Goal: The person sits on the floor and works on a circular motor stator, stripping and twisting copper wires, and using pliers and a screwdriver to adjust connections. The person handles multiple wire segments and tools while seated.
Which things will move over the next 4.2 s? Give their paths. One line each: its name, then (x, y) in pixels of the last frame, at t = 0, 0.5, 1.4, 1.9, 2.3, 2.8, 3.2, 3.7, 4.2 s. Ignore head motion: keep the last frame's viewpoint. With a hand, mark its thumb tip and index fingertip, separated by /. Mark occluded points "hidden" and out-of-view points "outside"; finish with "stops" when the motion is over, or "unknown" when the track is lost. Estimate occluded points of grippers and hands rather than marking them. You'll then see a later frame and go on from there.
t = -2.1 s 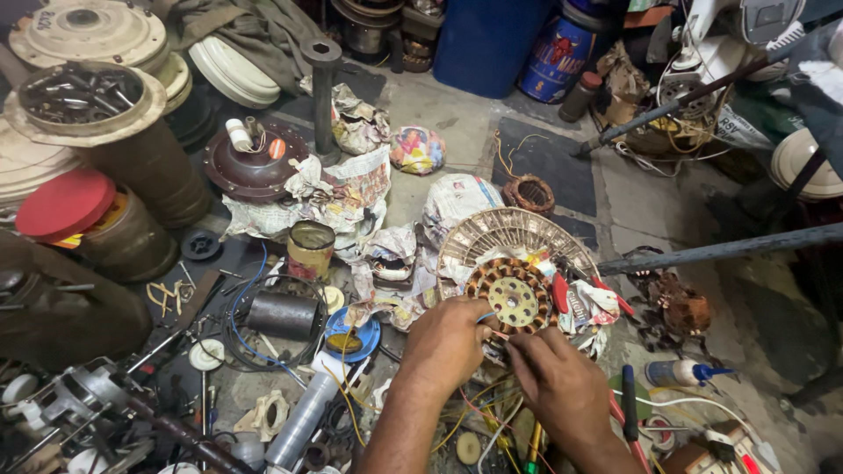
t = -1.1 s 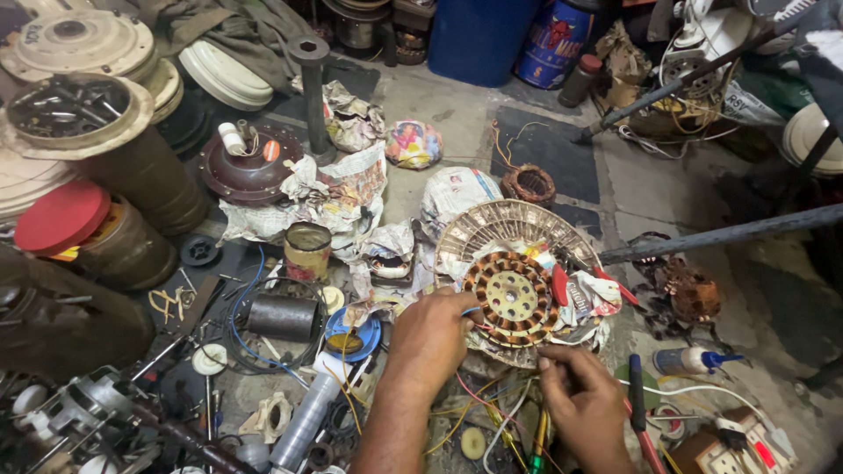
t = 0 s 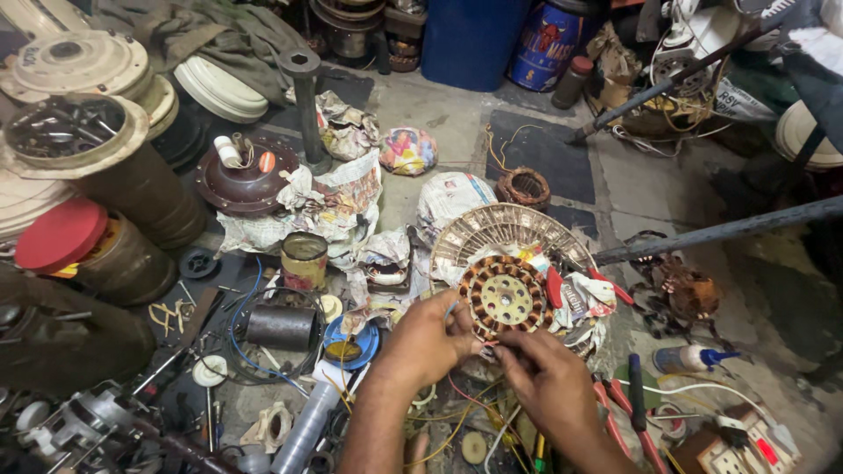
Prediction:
short blue wire piece: (450, 311) (468, 313) (466, 326) (465, 333) (458, 319) (440, 292) (480, 322) (478, 326) (474, 326)
thin red lead wire: (464, 390) (472, 363) (491, 364) (486, 364) (472, 370) (464, 364) (476, 390) stops
left hand: (480, 346)/(467, 329) (481, 324)/(477, 312) (491, 358)/(467, 320) (485, 355)/(463, 347) (467, 335)/(462, 332) (469, 302)/(458, 302) (491, 335)/(489, 324) (488, 335)/(488, 321) (483, 337)/(485, 322)
right hand: (503, 355)/(507, 338) (506, 352)/(506, 340) (512, 353)/(512, 340) (512, 353)/(512, 341) (511, 354)/(510, 341) (507, 351)/(510, 338) (512, 355)/(513, 334) (588, 404)/(585, 391) (501, 453)/(505, 430)

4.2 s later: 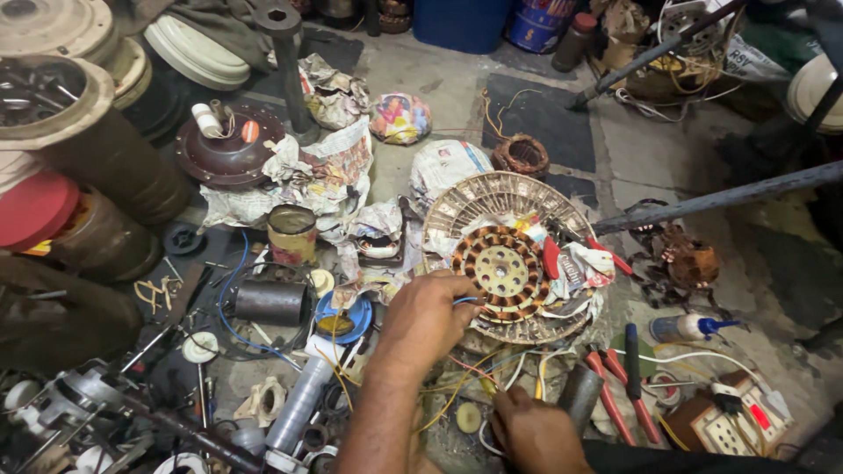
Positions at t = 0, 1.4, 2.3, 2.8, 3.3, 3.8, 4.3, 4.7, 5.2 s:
yellow-handled screwdriver: (490, 387) (568, 322) (567, 316) (570, 317) (570, 318) (588, 322) (572, 329) (627, 336) hidden
short blue wire piece: (465, 300) (455, 284) (455, 284) (455, 286) (455, 286) (467, 307) (466, 307) (462, 312) (428, 314)
left hand: (474, 311)/(476, 296) (483, 301)/(476, 292) (479, 303)/(478, 291) (480, 302)/(479, 292) (484, 304)/(479, 293) (476, 316)/(480, 299) (478, 316)/(479, 299) (468, 320)/(474, 300) (444, 328)/(439, 295)
right hand: (495, 425)/(499, 402) (519, 317)/(534, 322) (517, 312)/(532, 322) (517, 314)/(531, 323) (517, 313)/(531, 321) (535, 315)/(547, 320) (521, 320)/(534, 325) (578, 315)/(587, 326) (665, 410)/(676, 425)

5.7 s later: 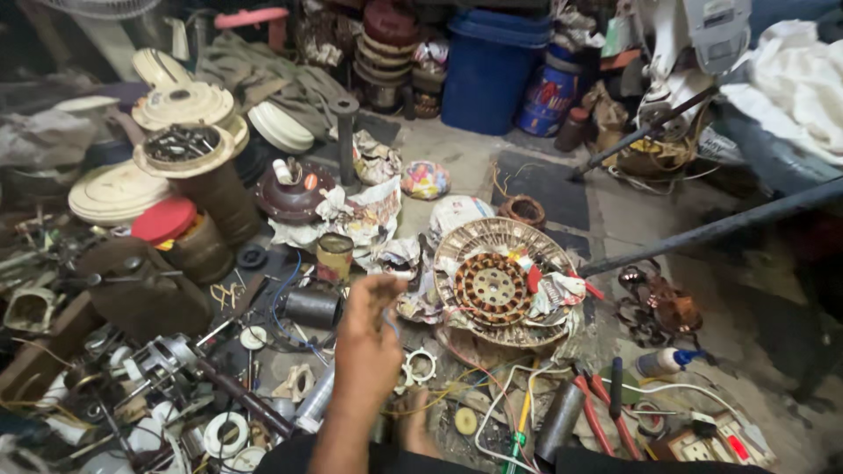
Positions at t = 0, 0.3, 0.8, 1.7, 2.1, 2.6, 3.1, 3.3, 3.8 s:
short blue wire piece: (390, 316) hidden hidden (475, 384) (465, 389) (455, 398) (356, 261) (348, 244) (362, 247)
left hand: (392, 316)/(390, 283) (425, 326)/(421, 304) (474, 364)/(490, 366) (464, 359)/(459, 367) (463, 362)/(459, 372) (453, 365)/(459, 359) (386, 264)/(390, 249) (373, 237)/(376, 236) (384, 243)/(385, 245)
right hand: (612, 423)/(623, 434) (608, 423)/(619, 431) (597, 412)/(609, 417) (576, 397)/(588, 396) (599, 412)/(612, 408) (603, 426)/(615, 420) (590, 421)/(601, 411) (585, 411)/(596, 401) (538, 272)/(565, 265)

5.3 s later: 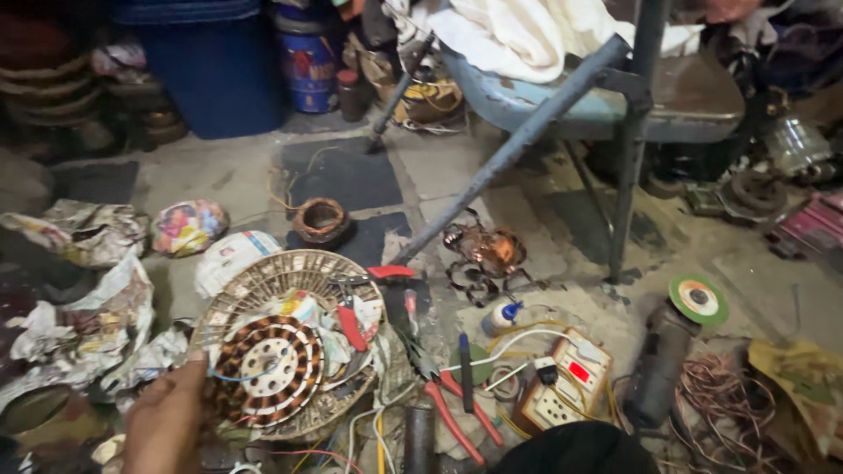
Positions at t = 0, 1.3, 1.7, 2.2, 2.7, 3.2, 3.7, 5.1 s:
short blue wire piece: (232, 379) hidden (270, 366) stops
thin copper wire strand: hidden (530, 269) (566, 249) (572, 358) (504, 466) outside outside outside
left hand: (202, 358)/(210, 376) (481, 401)/(474, 388) (478, 406)/(472, 391) (511, 433)/(502, 398) outside outside outside outside
right hand: (484, 449)/(479, 431) (542, 282)/(534, 278) (572, 249)/(569, 247) (588, 360)/(589, 369) (554, 458)/(547, 464) (501, 469)/(483, 461) outside/(487, 470) outside

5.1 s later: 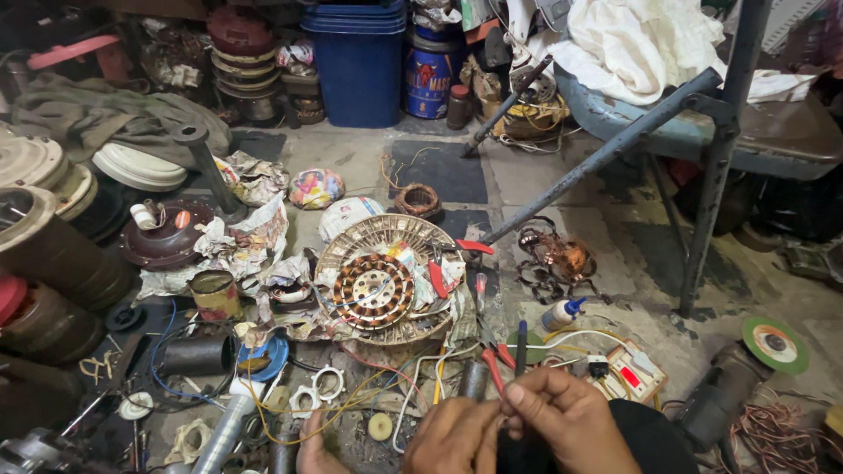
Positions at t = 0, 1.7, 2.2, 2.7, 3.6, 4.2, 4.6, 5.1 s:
thin copper wire strand: (504, 402) hidden hidden hidden (525, 440) (487, 436) (489, 441) (462, 441)
small sandpaper piece: hidden hidden hidden hidden outside (597, 429) (520, 471) (638, 419)
right hand: (519, 393)/(513, 397) (549, 471)/(547, 473) outside outside (548, 456)/(544, 443) (587, 393)/(570, 395) (517, 448)/(508, 434) (623, 389)/(613, 394)

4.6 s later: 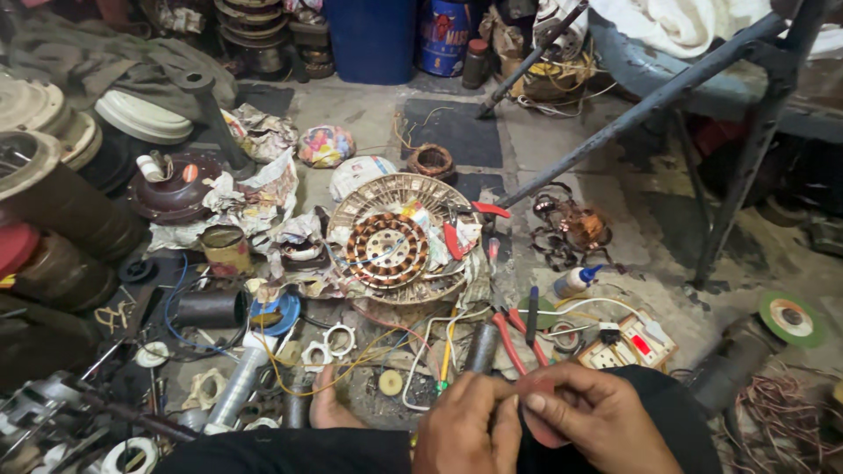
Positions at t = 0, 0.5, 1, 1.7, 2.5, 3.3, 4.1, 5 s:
thin copper wire strand: (514, 390) (490, 387) (503, 384) (511, 381) (500, 396) (496, 391) (494, 389) (490, 395)
small sandpaper piece: (540, 419) (658, 374) (560, 398) (534, 383) hidden (562, 394) (508, 403) hidden
left hand: (511, 404)/(505, 397) (483, 402)/(482, 390) (489, 387)/(486, 387) (499, 404)/(498, 386) (490, 410)/(488, 400) (483, 399)/(479, 393) (484, 397)/(478, 399) (484, 405)/(482, 407)
right hand: (538, 398)/(529, 386) (644, 346)/(634, 351) (582, 384)/(564, 360) (528, 393)/(523, 353) (547, 348)/(537, 319) (556, 373)/(552, 367) (519, 393)/(512, 382) (541, 363)/(527, 329)

